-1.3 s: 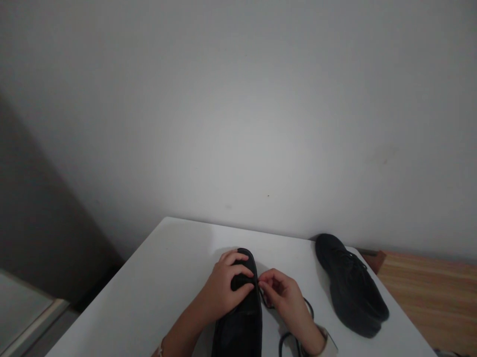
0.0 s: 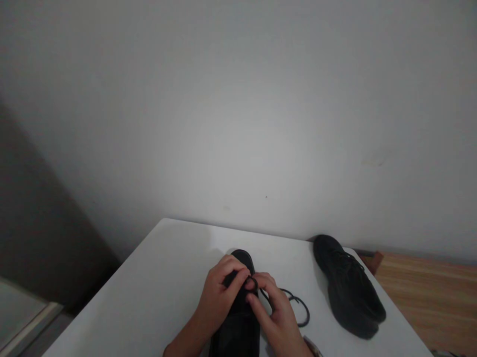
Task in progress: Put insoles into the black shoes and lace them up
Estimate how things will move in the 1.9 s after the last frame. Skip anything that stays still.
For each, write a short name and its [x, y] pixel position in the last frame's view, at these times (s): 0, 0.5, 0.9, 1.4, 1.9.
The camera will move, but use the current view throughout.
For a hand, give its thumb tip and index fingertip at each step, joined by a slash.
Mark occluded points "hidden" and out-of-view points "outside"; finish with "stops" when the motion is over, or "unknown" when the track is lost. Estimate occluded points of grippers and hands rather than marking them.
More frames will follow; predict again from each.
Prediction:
black shoelace: [287, 294] [272, 302] [288, 300] stops
left hand: [249, 270]/[251, 283] [238, 275]/[229, 271] [216, 281]/[220, 276] [216, 280]/[221, 275] [227, 278]/[226, 278]
right hand: [250, 294]/[246, 291] [276, 261]/[268, 252] [228, 273]/[223, 274] [238, 282]/[229, 285] [235, 281]/[224, 287]

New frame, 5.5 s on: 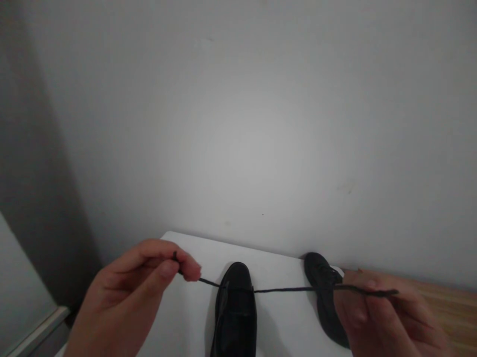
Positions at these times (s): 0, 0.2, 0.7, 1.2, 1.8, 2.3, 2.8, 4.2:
black shoelace: [261, 291] [270, 288] [281, 278] [287, 287] [281, 283] [254, 267] [240, 279] [238, 281]
left hand: [179, 260]/[179, 258] [226, 257]/[230, 259] [274, 265]/[287, 271] [283, 276]/[293, 281] [271, 268]/[285, 275] [183, 217]/[183, 217] [175, 253]/[174, 257] [183, 261]/[178, 263]
right hand: [365, 294]/[364, 289] [324, 266]/[326, 267] [284, 283]/[288, 288] [277, 281]/[289, 289] [265, 277]/[264, 278] [331, 243]/[332, 259] [294, 267]/[297, 276] [264, 287]/[264, 296]

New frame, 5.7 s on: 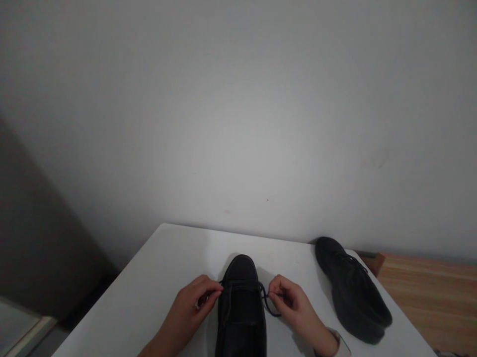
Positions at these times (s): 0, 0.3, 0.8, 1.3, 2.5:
left hand: [219, 292]/[223, 294] [219, 292]/[222, 294] [219, 295]/[223, 300] [222, 296]/[224, 303] [226, 290]/[233, 292]

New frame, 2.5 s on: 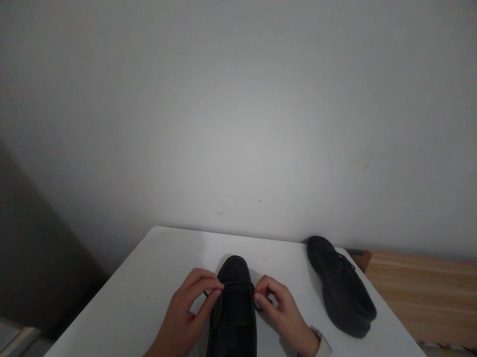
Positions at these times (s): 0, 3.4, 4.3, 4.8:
black shoelace: [236, 285] [235, 310] [237, 311] [235, 300]
left hand: [219, 290]/[226, 293] [179, 330]/[183, 340] [167, 319]/[175, 333] [138, 285]/[144, 289]
right hand: [254, 292]/[257, 302] [305, 298]/[301, 316] [313, 293]/[306, 298] unknown

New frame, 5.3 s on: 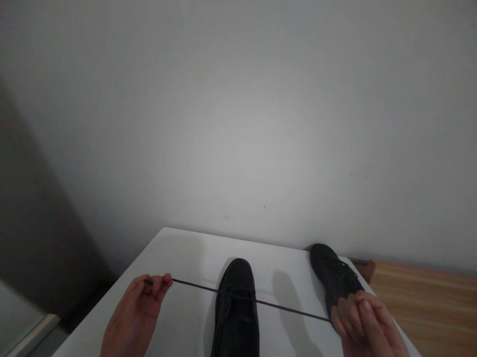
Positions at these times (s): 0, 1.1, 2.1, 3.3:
left hand: [151, 276]/[152, 284] [164, 289]/[166, 289] [215, 299]/[216, 304] [225, 303]/[226, 304]
right hand: [362, 300]/[351, 297] [267, 302]/[259, 304] [261, 305]/[261, 314] [261, 306]/[255, 310]

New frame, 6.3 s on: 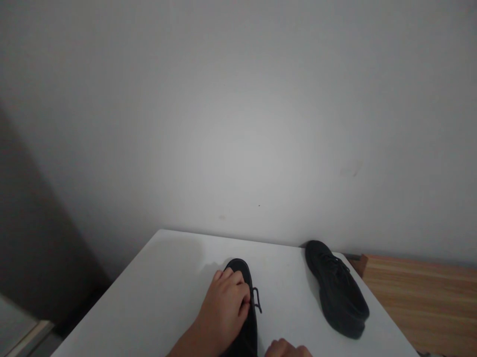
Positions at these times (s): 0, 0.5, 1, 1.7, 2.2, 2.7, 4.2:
black shoelace: [255, 297] [236, 300] [235, 298] [234, 296] [236, 298] stops
left hand: [242, 301]/[248, 309] [188, 275]/[187, 292] [182, 274]/[182, 291] [185, 284]/[188, 283] [210, 309]/[217, 312] [221, 309]/[228, 314] [225, 315]/[229, 310]

